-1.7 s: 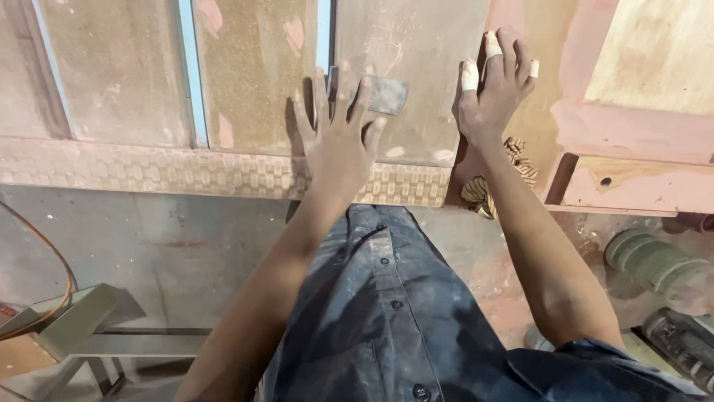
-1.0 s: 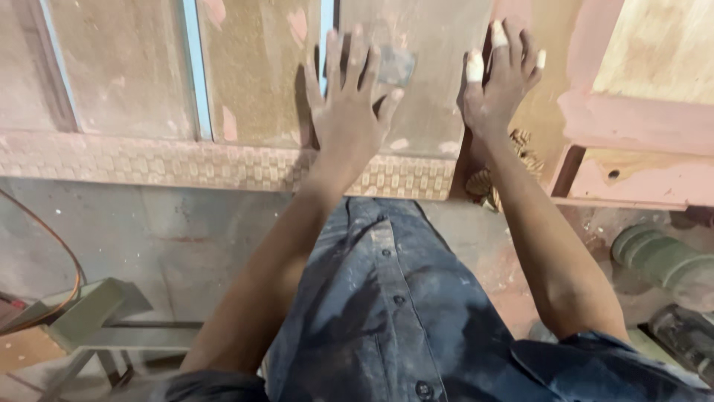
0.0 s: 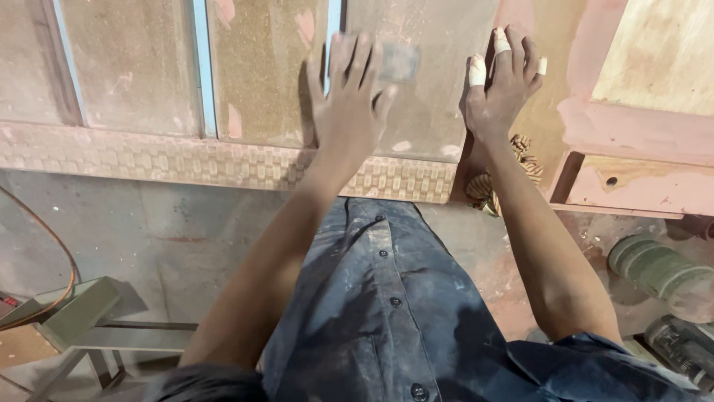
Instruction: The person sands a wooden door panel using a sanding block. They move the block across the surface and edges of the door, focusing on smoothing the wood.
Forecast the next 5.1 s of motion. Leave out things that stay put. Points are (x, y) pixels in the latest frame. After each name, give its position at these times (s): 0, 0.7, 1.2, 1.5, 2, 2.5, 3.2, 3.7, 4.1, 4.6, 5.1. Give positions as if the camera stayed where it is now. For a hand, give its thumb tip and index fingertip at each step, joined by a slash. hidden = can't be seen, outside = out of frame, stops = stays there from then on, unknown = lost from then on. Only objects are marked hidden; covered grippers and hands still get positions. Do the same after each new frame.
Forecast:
small gray sanding block: (383, 59) (387, 126) (412, 205) (425, 243) (365, 239) (328, 237) (342, 193) (347, 168) (345, 161) (349, 147) (345, 147)
left hand: (393, 88)/(376, 43) (376, 135)/(371, 123) (402, 183)/(406, 162) (364, 150)/(365, 132) (330, 187)/(335, 177) (327, 228)/(330, 206) (298, 185)/(299, 188) (288, 192)/(290, 179) (279, 190)/(294, 148) (283, 188)/(297, 145) (284, 187)/(299, 144)
right hand: (476, 62)/(498, 32) (460, 83)/(463, 60) (434, 211)/(448, 214) (437, 229)/(426, 237) (366, 228)/(364, 238) (325, 261)/(324, 258) (333, 215)/(345, 187) (330, 199)/(348, 163) (329, 189)/(345, 161) (341, 164)/(346, 140) (338, 161)/(345, 137)

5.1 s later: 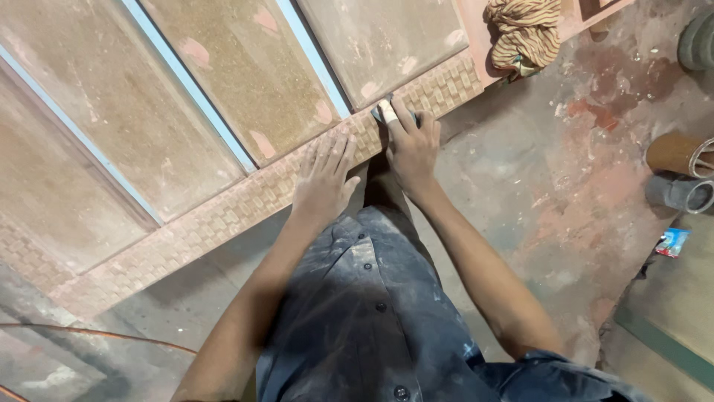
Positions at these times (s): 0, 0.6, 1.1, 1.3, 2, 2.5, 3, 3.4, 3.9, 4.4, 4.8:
small gray sanding block: (389, 114) (396, 109) (392, 114) (395, 113) (398, 143) (401, 109) (371, 124) (395, 92) (367, 106) (372, 107) (380, 108)
left hand: (359, 180)/(351, 136) (359, 182)/(351, 137) (358, 182)/(352, 138) (358, 183)/(352, 138) (369, 177)/(353, 144) (353, 77)/(338, 40) (359, 86)/(346, 33) (355, 78)/(347, 29) (347, 64)/(342, 38) (357, 70)/(343, 38) (357, 86)/(341, 34)
right hand: (390, 130)/(385, 105) (405, 114)/(399, 99) (396, 118)/(396, 115) (402, 120)/(399, 106) (402, 157)/(398, 129) (398, 135)/(407, 98) (380, 152)/(368, 122) (389, 134)/(392, 97) (360, 130)/(364, 118) (365, 128)/(365, 112) (370, 138)/(373, 114)

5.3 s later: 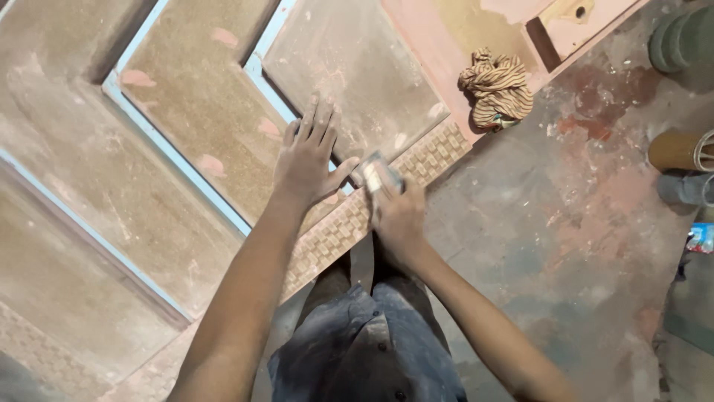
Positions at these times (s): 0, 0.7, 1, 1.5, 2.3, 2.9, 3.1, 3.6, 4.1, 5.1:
small gray sanding block: (378, 173) (385, 163) (385, 165) (385, 166) (367, 177) (397, 151) (399, 157) (415, 140) (419, 129) (412, 145)
left hand: (354, 162)/(334, 111) (347, 160)/(332, 115) (345, 158)/(331, 116) (345, 159)/(330, 125) (348, 151)/(334, 114) (343, 151)/(330, 104) (346, 157)/(332, 112) (359, 142)/(327, 96) (358, 143)/(325, 99) (361, 154)/(333, 105)
right hand: (374, 197)/(371, 175) (384, 189)/(382, 168) (377, 196)/(380, 188) (375, 197)/(378, 188) (364, 205)/(364, 189) (394, 174)/(388, 158) (394, 180)/(399, 181) (404, 165)/(403, 140) (415, 157)/(412, 133) (399, 160)/(399, 148)

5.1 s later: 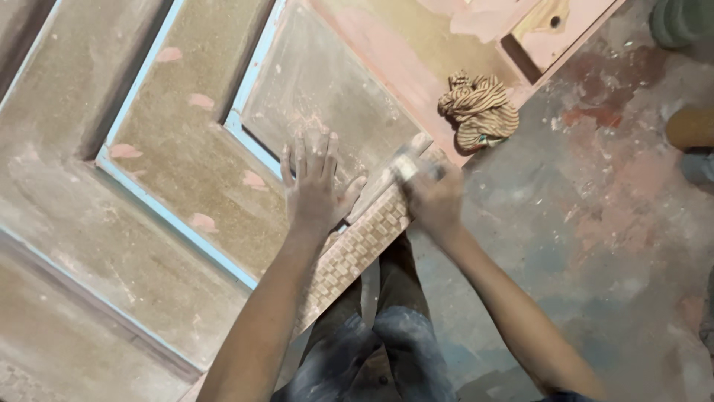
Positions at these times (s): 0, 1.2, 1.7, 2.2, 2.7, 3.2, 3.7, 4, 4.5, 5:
small gray sanding block: (413, 165) (413, 160) (417, 152) (385, 186) (419, 149) (423, 135) (418, 154) (413, 156) (415, 151) (418, 143)
right hand: (401, 181)/(400, 169) (401, 181)/(403, 170) (411, 173)/(406, 156) (384, 207)/(378, 194) (408, 174)/(410, 156) (427, 157)/(419, 132) (414, 184)/(415, 142) (406, 195)/(408, 146) (405, 182)/(412, 137) (405, 176)/(416, 144)

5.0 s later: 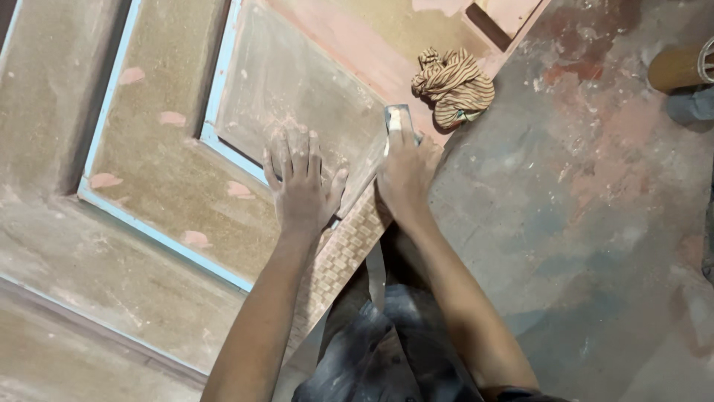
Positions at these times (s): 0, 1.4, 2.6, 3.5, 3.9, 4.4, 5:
small gray sanding block: (398, 122) (399, 122) (400, 127) (396, 148) (396, 128) stops
left hand: (343, 174)/(311, 138) (343, 172)/(312, 134) (345, 170)/(312, 133) (345, 170)/(311, 132) (347, 173)/(315, 136) (349, 163)/(315, 126) (349, 155)/(315, 116)
right hand: (391, 157)/(396, 123) (386, 164)/(400, 122) (383, 170)/(401, 123) (383, 186)/(392, 138) (386, 162)/(394, 123) (390, 173)/(394, 128) (388, 173)/(392, 128)

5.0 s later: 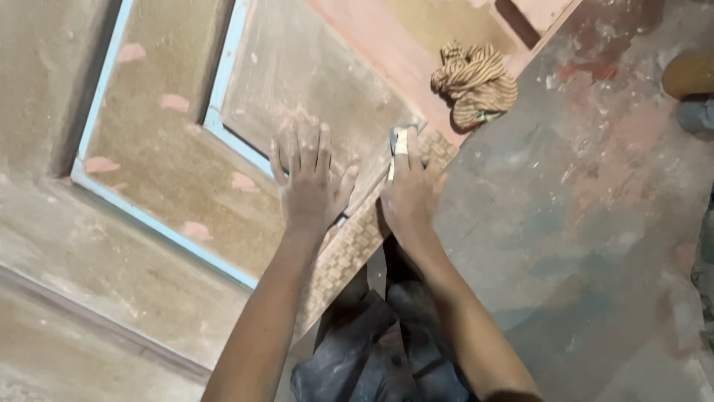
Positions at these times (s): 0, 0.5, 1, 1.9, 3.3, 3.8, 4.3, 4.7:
small gray sanding block: (404, 142) (411, 134) (384, 97) (378, 137) (329, 233) (332, 282) (351, 264) (364, 258)
brown striped rag: (474, 85) (474, 85) (474, 85) (474, 85) outside (296, 7) outside (227, 9)
left hand: (355, 162)/(324, 120) (356, 166)/(324, 124) (352, 164)/(330, 122) (350, 160)/(326, 129) (309, 239)/(314, 240) (311, 297)/(323, 294) (342, 279)/(344, 276) (350, 268)/(352, 266)
right hand: (393, 183)/(401, 137) (402, 176)/(413, 129) (358, 126)/(381, 84) (376, 166)/(366, 122) outside outside outside (272, 26)/outside

